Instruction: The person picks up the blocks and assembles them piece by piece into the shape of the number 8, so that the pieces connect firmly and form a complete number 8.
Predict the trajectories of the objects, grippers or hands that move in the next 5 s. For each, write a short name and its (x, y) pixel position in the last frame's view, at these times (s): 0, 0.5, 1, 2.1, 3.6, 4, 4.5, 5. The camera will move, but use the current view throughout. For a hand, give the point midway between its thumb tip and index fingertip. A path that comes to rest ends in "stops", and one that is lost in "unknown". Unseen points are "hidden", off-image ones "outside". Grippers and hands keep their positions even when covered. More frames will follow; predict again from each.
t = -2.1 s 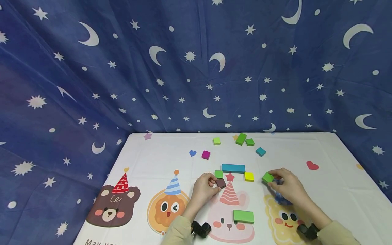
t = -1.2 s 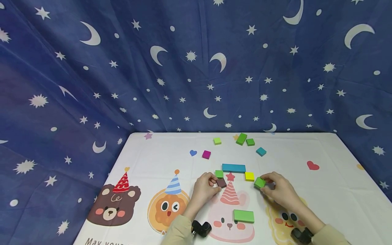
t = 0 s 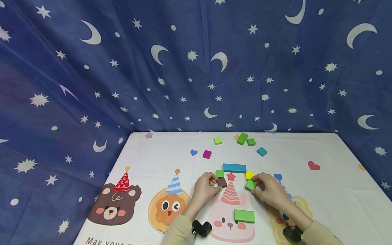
left hand: (219, 185) (219, 185) (218, 185) (219, 184) (227, 200) (237, 209) (240, 214) (239, 215)

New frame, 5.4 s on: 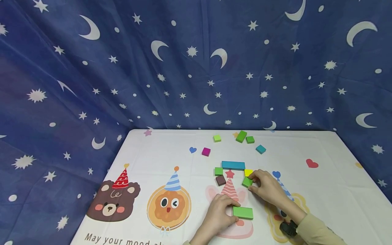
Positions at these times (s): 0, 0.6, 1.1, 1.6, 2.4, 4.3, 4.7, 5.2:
long green rectangular block: (243, 213) (243, 212) (240, 208) (235, 199) (234, 191) (235, 187) stops
left hand: (238, 212) (237, 212) (235, 208) (230, 200) (230, 191) (231, 187) stops

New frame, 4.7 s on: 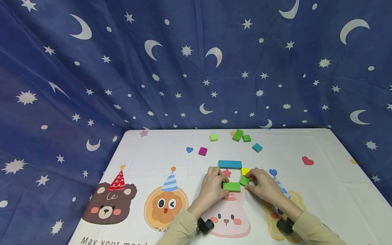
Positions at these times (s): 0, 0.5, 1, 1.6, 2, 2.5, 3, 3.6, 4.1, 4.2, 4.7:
left hand: (228, 186) (228, 185) (224, 177) (219, 167) (218, 164) stops
right hand: (245, 182) (245, 182) (249, 182) (259, 178) (264, 173) (266, 163) (264, 153) (259, 147) (256, 146) stops

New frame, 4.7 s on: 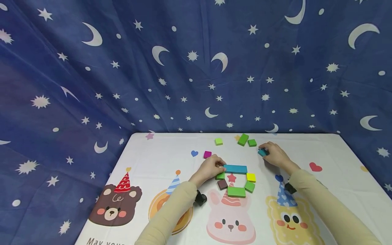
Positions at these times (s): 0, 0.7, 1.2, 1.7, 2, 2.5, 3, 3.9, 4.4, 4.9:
small teal square block: (262, 152) (263, 153) (263, 153) (262, 154) (262, 154) (260, 156) (257, 158) (252, 159) (249, 161) (248, 161)
right hand: (261, 152) (262, 152) (262, 152) (262, 153) (262, 154) (259, 155) (257, 157) (252, 159) (249, 161) (248, 162)

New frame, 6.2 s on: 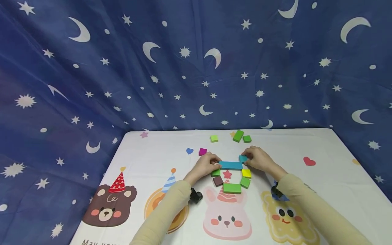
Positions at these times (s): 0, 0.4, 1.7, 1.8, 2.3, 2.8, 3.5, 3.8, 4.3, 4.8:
left hand: (221, 163) (220, 163) (201, 152) stops

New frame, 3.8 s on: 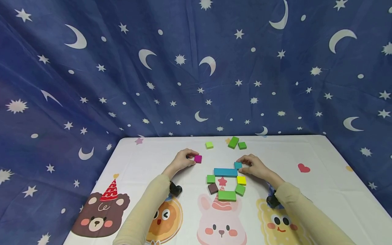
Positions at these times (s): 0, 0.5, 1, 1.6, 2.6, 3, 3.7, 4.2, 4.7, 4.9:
small magenta square block: (198, 159) (198, 159) (199, 159) (203, 159) (210, 162) (212, 163) stops
left hand: (196, 159) (196, 159) (197, 159) (201, 159) (209, 161) (210, 163) stops

